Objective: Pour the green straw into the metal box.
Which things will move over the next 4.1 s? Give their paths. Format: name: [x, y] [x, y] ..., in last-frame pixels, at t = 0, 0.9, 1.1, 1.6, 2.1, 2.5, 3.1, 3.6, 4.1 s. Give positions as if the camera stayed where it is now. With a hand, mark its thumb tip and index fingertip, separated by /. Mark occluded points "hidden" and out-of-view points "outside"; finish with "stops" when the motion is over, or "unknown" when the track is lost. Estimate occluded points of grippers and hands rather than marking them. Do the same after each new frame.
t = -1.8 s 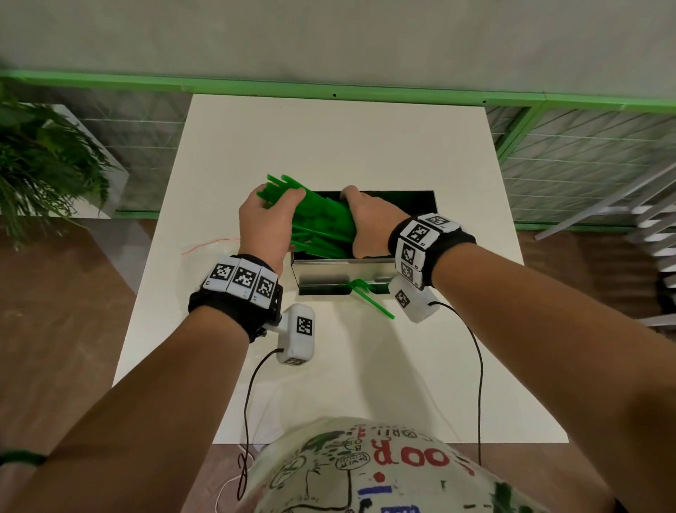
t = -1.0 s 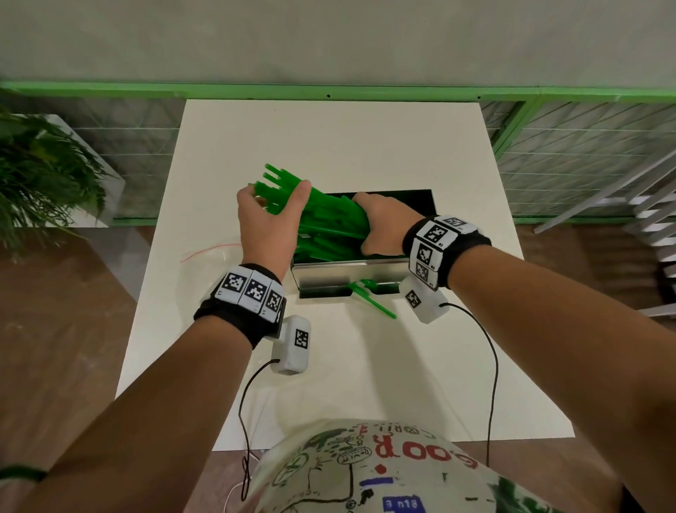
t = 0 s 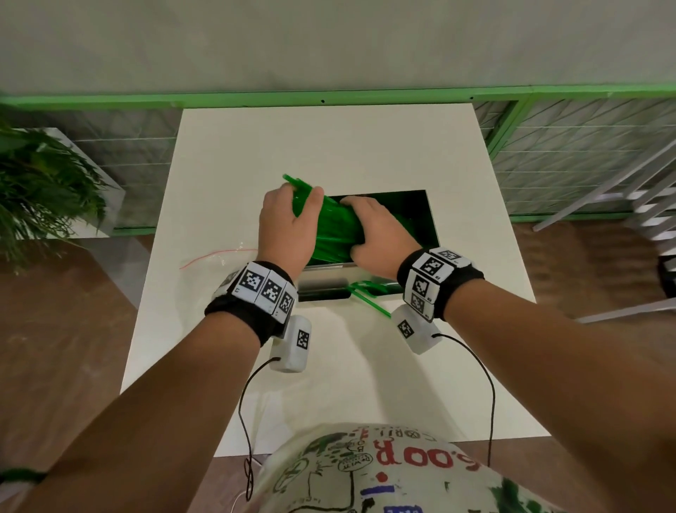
bundle of green straws: [335, 226] [342, 231] [338, 231] [334, 244] [334, 261] [318, 259] [329, 258] [326, 263] [332, 260]
metal box: [361, 248] [361, 248] [361, 248] [359, 264] [356, 279] stops
left hand: [316, 186]/[309, 191] [311, 185]/[303, 173] [296, 185]/[289, 169] [294, 191]/[296, 191] [314, 217]/[305, 210] [288, 216]/[289, 225] [298, 214]/[281, 202] [311, 227]/[311, 233] [315, 221]/[315, 227]
right hand: [358, 250]/[345, 204] [377, 251]/[377, 221] [380, 269]/[378, 256] [368, 284]/[363, 290] [363, 288]/[362, 244] [362, 279]/[350, 239] [362, 279]/[367, 229] [353, 283]/[341, 240] [354, 284]/[357, 236]

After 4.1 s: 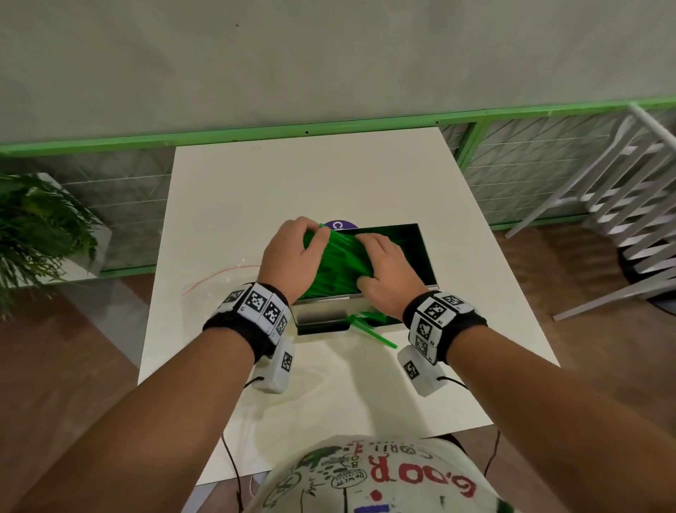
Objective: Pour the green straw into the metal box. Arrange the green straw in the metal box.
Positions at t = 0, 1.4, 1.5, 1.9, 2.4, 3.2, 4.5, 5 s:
bundle of green straws: [340, 262] [336, 264] [332, 264] [341, 263] [341, 262] [353, 260] [356, 261] [332, 262]
small bunch of green straws: [373, 332] [373, 332] [373, 332] [373, 332] [373, 332] [362, 327] [436, 341] [339, 231]
left hand: [323, 226]/[322, 233] [309, 237]/[309, 236] [302, 232]/[304, 231] [322, 234]/[315, 224] [321, 232]/[302, 224] [346, 298]/[347, 264] [330, 259]/[309, 230] [272, 219]/[270, 210]
right hand: [363, 282]/[359, 240] [370, 284]/[359, 247] [368, 283]/[359, 247] [366, 284]/[360, 248] [363, 284]/[352, 249] [370, 351]/[363, 320] [466, 363]/[477, 366] [379, 265]/[387, 266]

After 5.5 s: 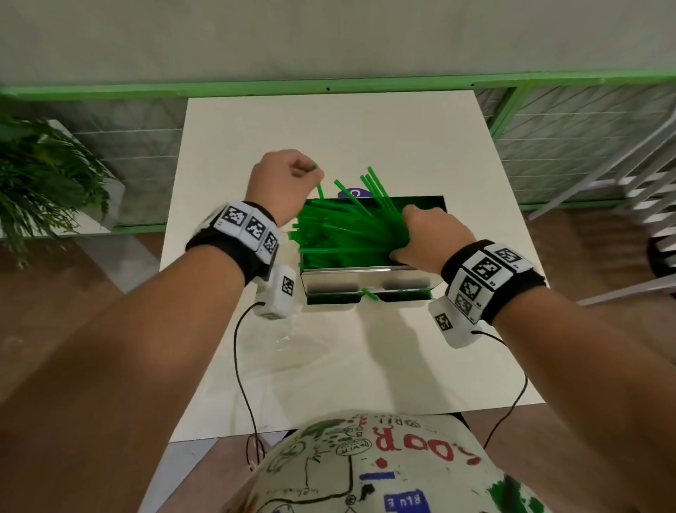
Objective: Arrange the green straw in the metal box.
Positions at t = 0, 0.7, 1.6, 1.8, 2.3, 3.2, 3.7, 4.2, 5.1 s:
bundle of green straws: [351, 231] [354, 230] [374, 220] [376, 220] [354, 220] [357, 220] [353, 217] [349, 212] [344, 224]
single green straw: [321, 194] [322, 168] hidden hidden hidden hidden hidden hidden hidden
left hand: [320, 170]/[317, 173] [276, 132]/[271, 130] [343, 242]/[357, 217] [350, 241]/[358, 213] [304, 257]/[289, 264] [313, 273]/[304, 263] [315, 276]/[300, 247] [316, 271]/[300, 251] [283, 230]/[284, 196]
right hand: [398, 254]/[411, 235] [411, 249]/[413, 215] [368, 286]/[362, 267] [363, 285]/[360, 271] [352, 288]/[343, 254] [352, 298]/[354, 279] [345, 295]/[333, 251] [339, 278]/[347, 247] [346, 259]/[349, 250]

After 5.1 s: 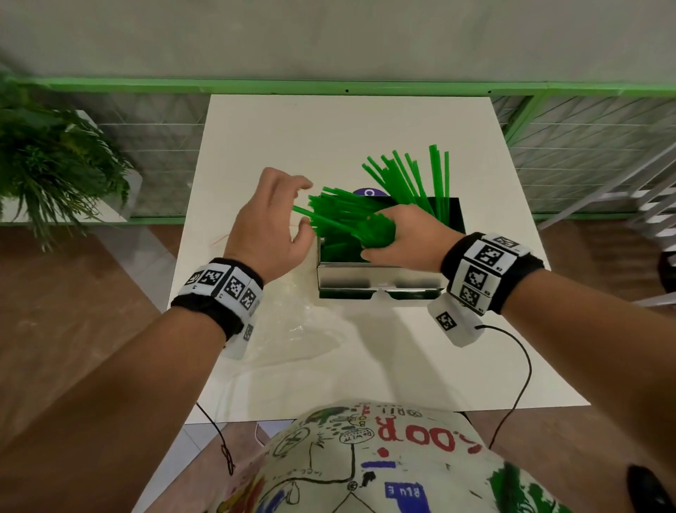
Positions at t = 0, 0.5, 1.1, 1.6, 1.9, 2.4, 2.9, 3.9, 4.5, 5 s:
bundle of green straws: [362, 220] [346, 212] [425, 143] [357, 217] [364, 221] [375, 225] [367, 222] [373, 236] stops
left hand: [304, 222]/[307, 190] [268, 191]/[238, 134] [309, 220]/[308, 182] [299, 207]/[289, 158] [326, 208]/[318, 169] [338, 206]/[320, 180] [352, 218]/[328, 188] [356, 231]/[356, 195] [360, 234]/[357, 226] [355, 234]/[352, 223]
right hand: [363, 254]/[366, 245] [325, 223]/[333, 219] [408, 65]/[420, 70] [370, 254]/[376, 241] [369, 261]/[385, 213] [411, 233]/[414, 191] [361, 264]/[380, 219] [397, 266]/[366, 234] [389, 269]/[369, 237] [386, 268]/[364, 232]

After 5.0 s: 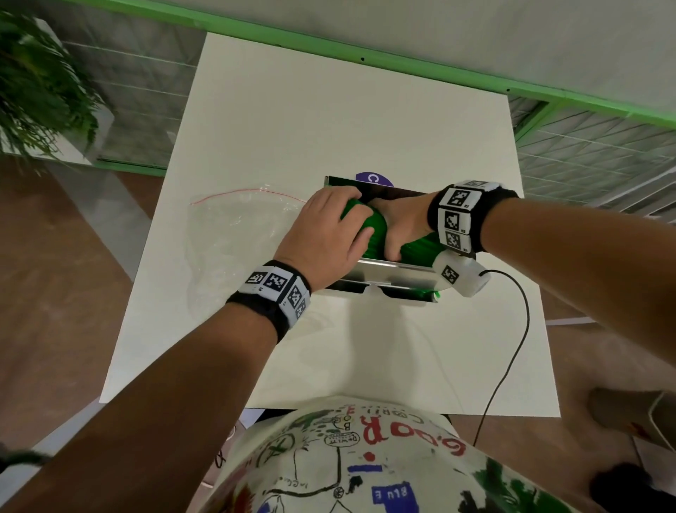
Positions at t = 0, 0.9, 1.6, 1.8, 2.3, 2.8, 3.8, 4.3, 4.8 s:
bundle of green straws: [377, 233] [381, 235] [376, 222] [376, 214] [375, 217] [372, 227] stops
left hand: [363, 226]/[360, 213] [366, 217]/[364, 209] [343, 179]/[324, 156] [330, 167]/[320, 146] [341, 168]/[336, 149] [351, 192]/[343, 171] [369, 210]/[349, 177] [350, 187]/[338, 163] [334, 181]/[336, 163]
right hand: [389, 266]/[368, 222] [388, 269]/[367, 225] [394, 258]/[371, 224] [401, 249]/[382, 221] [386, 249]/[371, 204] [381, 259]/[367, 218] [390, 260]/[381, 226] [391, 258]/[378, 209] [389, 224]/[382, 198]

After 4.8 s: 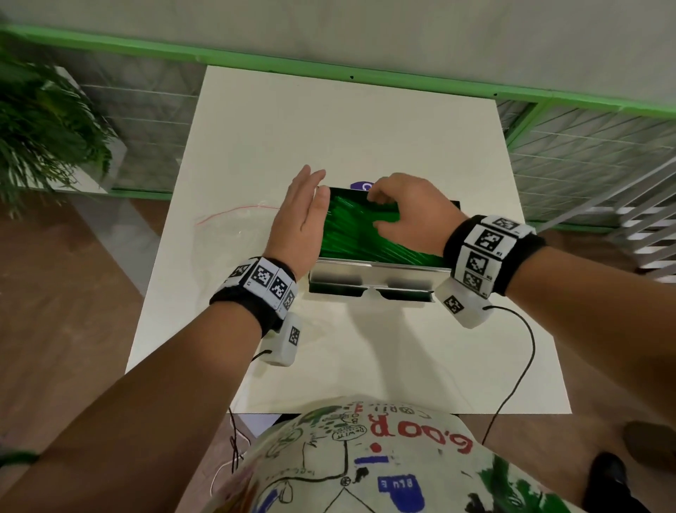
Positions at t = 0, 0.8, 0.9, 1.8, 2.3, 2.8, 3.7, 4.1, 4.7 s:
bundle of green straws: [363, 231] [354, 225] [358, 228] [400, 236] [395, 239] [399, 232] [398, 273] stops
metal box: [382, 244] [382, 244] [382, 244] [382, 244] [382, 244] [382, 244] [381, 246] [393, 258] [395, 267]
single green straw: hidden hidden hidden hidden hidden hidden hidden [403, 216] [431, 215]
left hand: [321, 190]/[324, 174] [300, 179]/[290, 162] [310, 181]/[293, 156] [354, 235]/[361, 226] [362, 251]/[374, 217] [377, 238]/[392, 232] [350, 196]/[334, 196] [355, 217]/[333, 211] [351, 234]/[331, 222]
right hand: [378, 227]/[370, 204] [352, 244]/[352, 206] [370, 230]/[371, 197] [445, 202]/[423, 200] [468, 227]/[460, 222] [468, 218]/[454, 207] [418, 219]/[413, 230] [420, 214]/[419, 220] [480, 215]/[476, 211]

